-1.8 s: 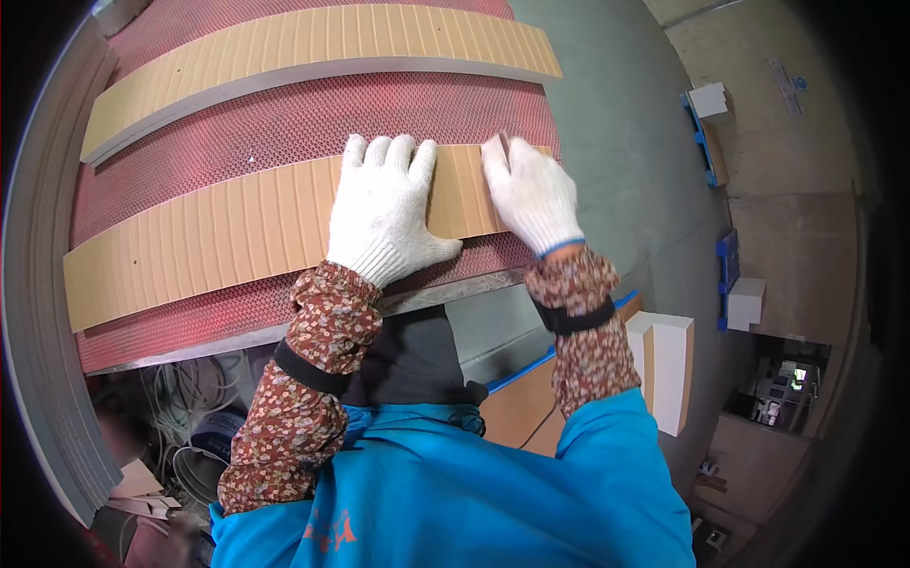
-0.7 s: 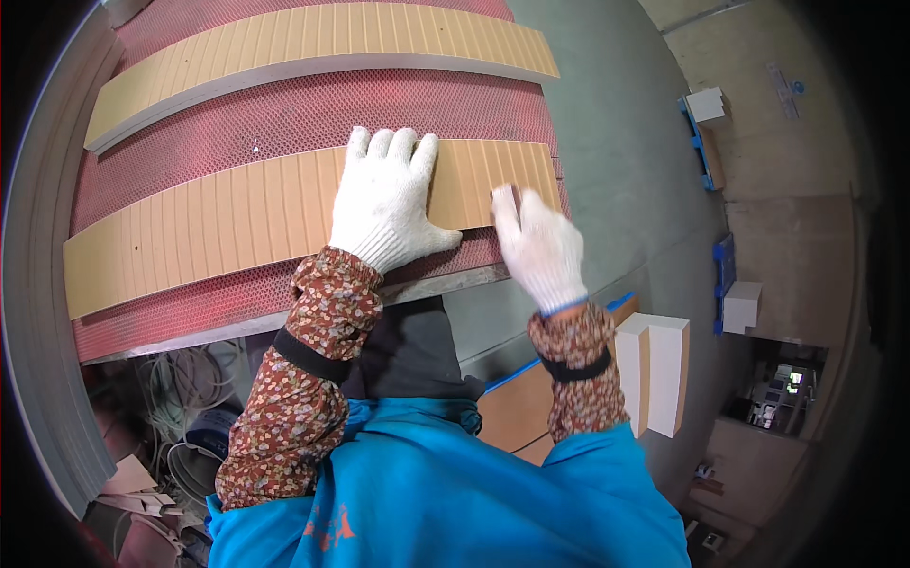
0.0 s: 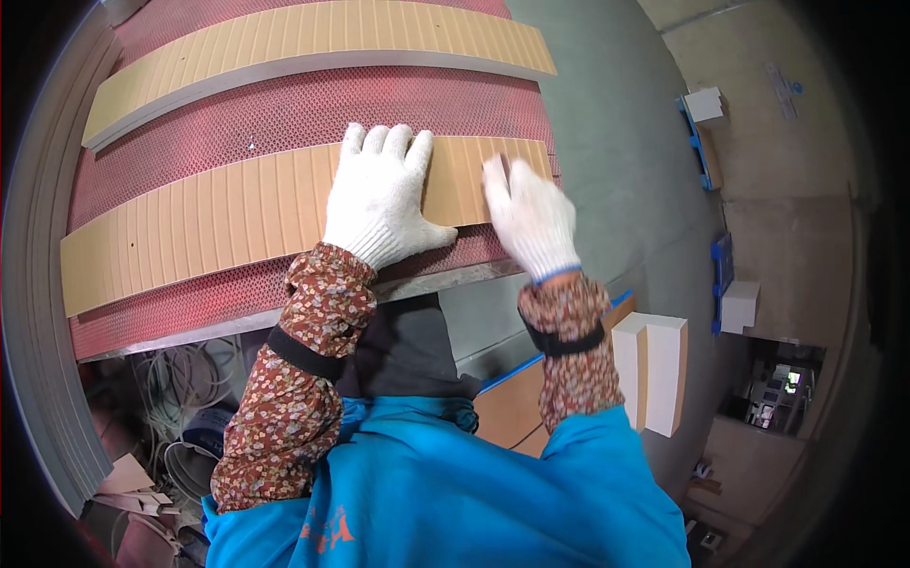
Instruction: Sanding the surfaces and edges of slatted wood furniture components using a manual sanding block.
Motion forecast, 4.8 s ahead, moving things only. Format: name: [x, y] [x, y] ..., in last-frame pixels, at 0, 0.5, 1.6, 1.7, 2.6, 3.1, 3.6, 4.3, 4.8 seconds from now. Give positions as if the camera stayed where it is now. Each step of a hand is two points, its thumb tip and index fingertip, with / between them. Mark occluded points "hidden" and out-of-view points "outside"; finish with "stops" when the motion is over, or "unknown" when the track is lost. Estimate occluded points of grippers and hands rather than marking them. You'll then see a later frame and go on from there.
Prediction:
small sanding block: [499, 168] [496, 120] [485, 118] [482, 114] [485, 132] [486, 143] [493, 198] [483, 200] [473, 165]
right hand: [492, 165]/[507, 188] [489, 120]/[504, 142] [478, 127]/[493, 148] [475, 121]/[491, 142] [477, 137]/[494, 157] [481, 143]/[497, 166] [485, 197]/[505, 217] [471, 198]/[492, 221] [463, 168]/[484, 188]

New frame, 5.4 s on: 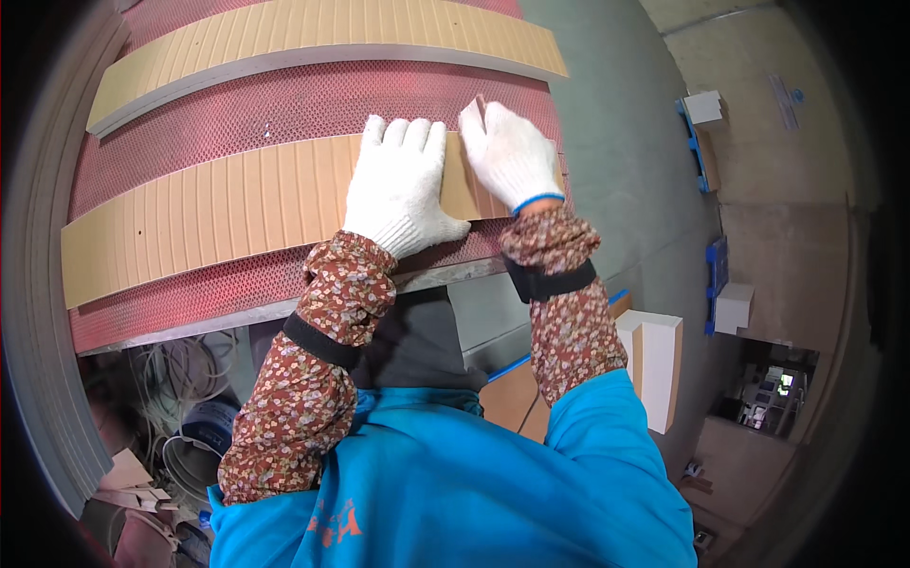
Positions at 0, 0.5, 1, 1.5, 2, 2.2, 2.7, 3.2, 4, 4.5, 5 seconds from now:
small sanding block: [476, 109] [487, 166] [489, 184] [486, 224] [475, 106] [474, 146] [470, 118] [484, 216] [494, 222] [475, 200] [469, 137]
left hand: [458, 217]/[438, 126] [459, 210]/[439, 129] [458, 208]/[440, 133] [412, 222]/[387, 120] [414, 214]/[393, 121] [411, 212]/[390, 120] [415, 219]/[396, 126] [416, 219]/[390, 127] [422, 216]/[397, 130] stops
right hand: [466, 117]/[483, 134] [478, 166]/[496, 186] [481, 186]/[500, 205] [475, 224]/[494, 243] [458, 108]/[478, 124] [465, 148]/[484, 169] [464, 119]/[480, 141] [475, 209]/[495, 232] [478, 219]/[497, 235] [463, 197]/[484, 215] [455, 145]/[475, 160]

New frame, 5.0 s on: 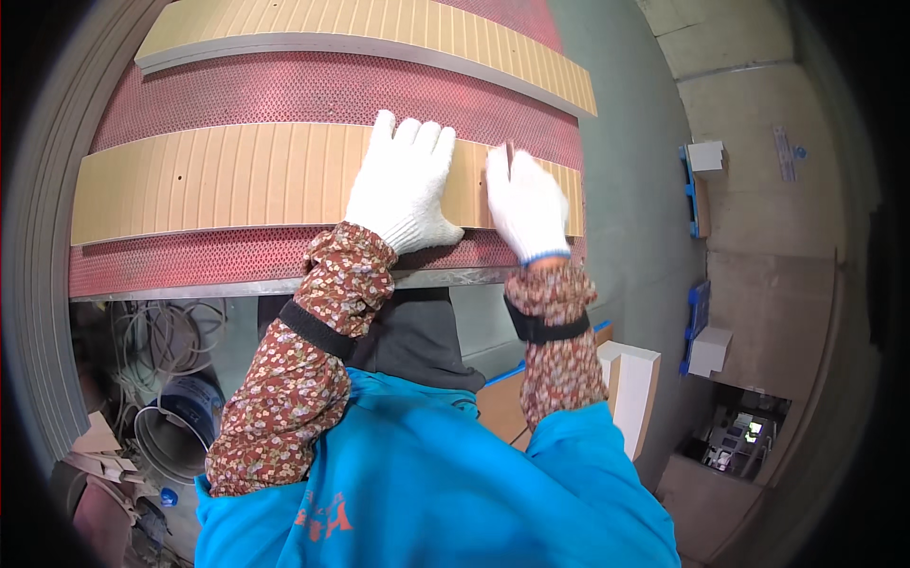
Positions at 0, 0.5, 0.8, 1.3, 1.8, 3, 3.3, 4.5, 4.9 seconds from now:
long grooved tan wood panel: [353, 175] [355, 176] [350, 175] [363, 174] [364, 175] [386, 183] [390, 187] [386, 186] [393, 186]
small sanding block: [503, 155] [507, 142] [501, 177] [508, 134] [498, 206] [515, 231] [512, 199] [505, 167] [509, 181]
left hand: [450, 219]/[444, 134] [454, 215]/[448, 136] [450, 218]/[445, 138] [453, 222]/[446, 133] [444, 217]/[445, 134] [430, 228]/[439, 133] stops
right hand: [491, 160]/[504, 176] [496, 143]/[508, 164] [493, 177]/[507, 195] [491, 136]/[502, 154] [490, 206]/[502, 228] [508, 230]/[516, 252] [510, 196]/[516, 218] [506, 169]/[509, 187] [507, 184]/[511, 198]

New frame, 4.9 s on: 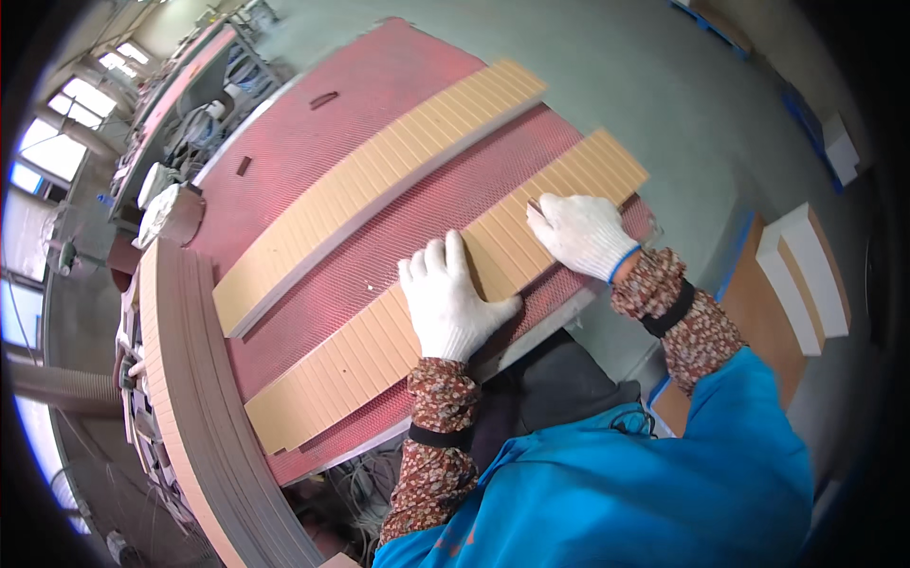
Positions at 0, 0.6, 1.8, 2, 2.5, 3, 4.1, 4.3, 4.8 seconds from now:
small sanding block: [536, 210] [559, 240] [566, 258] [564, 251] [507, 194] [515, 198] [551, 232] [562, 252] [522, 196]
right hand: [534, 216]/[551, 219] [552, 238]/[574, 247] [556, 269]/[581, 269] [554, 261]/[579, 262] [502, 197]/[525, 204] [507, 198]/[531, 204] [540, 236]/[567, 239] [554, 255]/[580, 261] [511, 200]/[539, 204]

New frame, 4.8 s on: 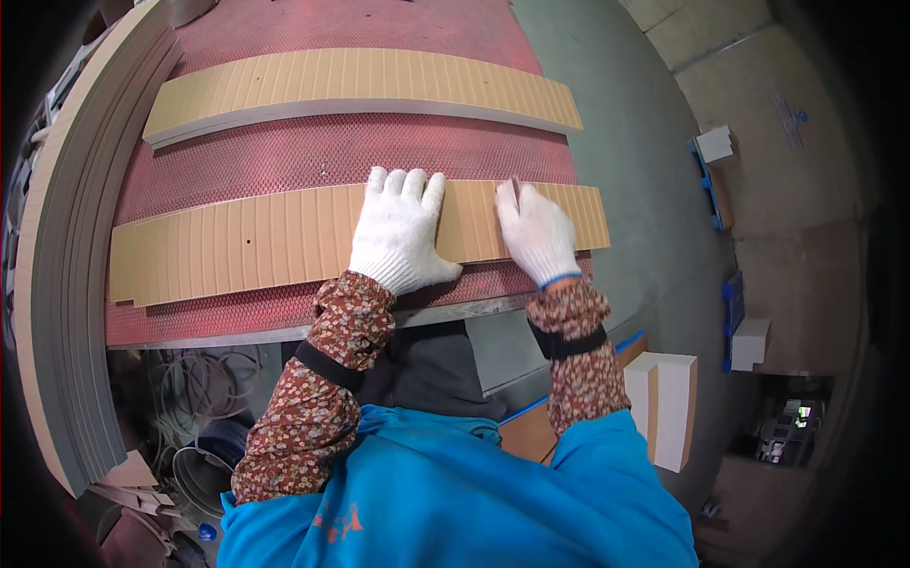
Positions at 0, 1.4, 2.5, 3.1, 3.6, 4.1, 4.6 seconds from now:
small sanding block: [510, 190] [509, 243] [502, 182] [514, 264] [502, 259] [485, 176] [492, 187]
right hand: [503, 187]/[516, 207] [500, 240]/[517, 262] [497, 185]/[510, 204] [500, 262]/[517, 275] [488, 258]/[507, 277] [477, 179]/[493, 196] [483, 186]/[499, 207]

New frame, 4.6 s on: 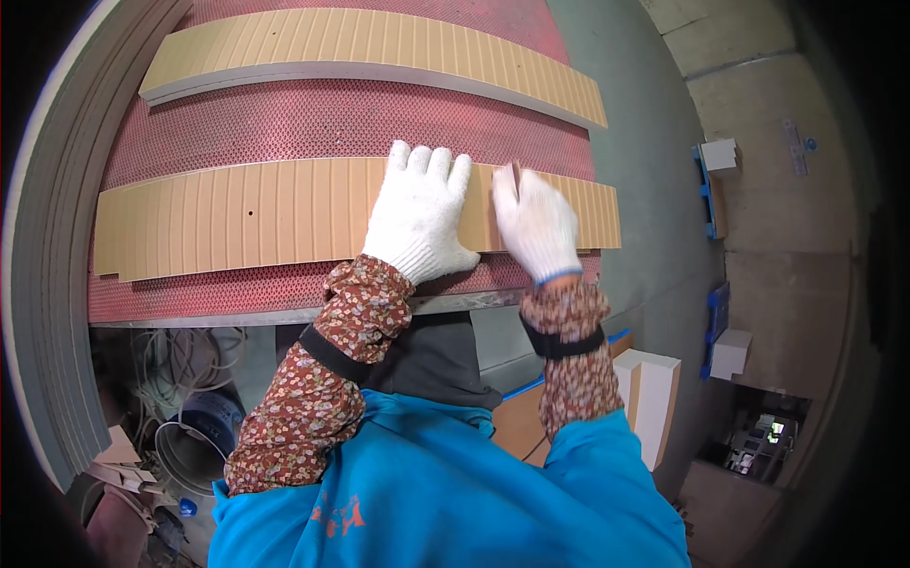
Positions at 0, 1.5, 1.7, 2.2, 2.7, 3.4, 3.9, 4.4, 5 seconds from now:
small sanding block: [509, 175] [505, 252] [503, 254] [497, 143] [502, 213] [504, 234] [500, 181] [494, 250] [491, 142]
left hand: [466, 240]/[458, 160] [448, 240]/[435, 149] [441, 242]/[424, 150] [441, 240]/[422, 152] [445, 241]/[426, 151] [445, 241]/[425, 153] [446, 240]/[426, 151] [446, 233]/[429, 155] [446, 243]/[428, 152]
right hand: [501, 172]/[512, 195] [494, 251]/[510, 268] [492, 255]/[508, 271] [480, 147]/[498, 162] [495, 208]/[511, 232] [494, 227]/[511, 251] [493, 179]/[508, 201] [483, 251]/[499, 267] [475, 142]/[488, 161]

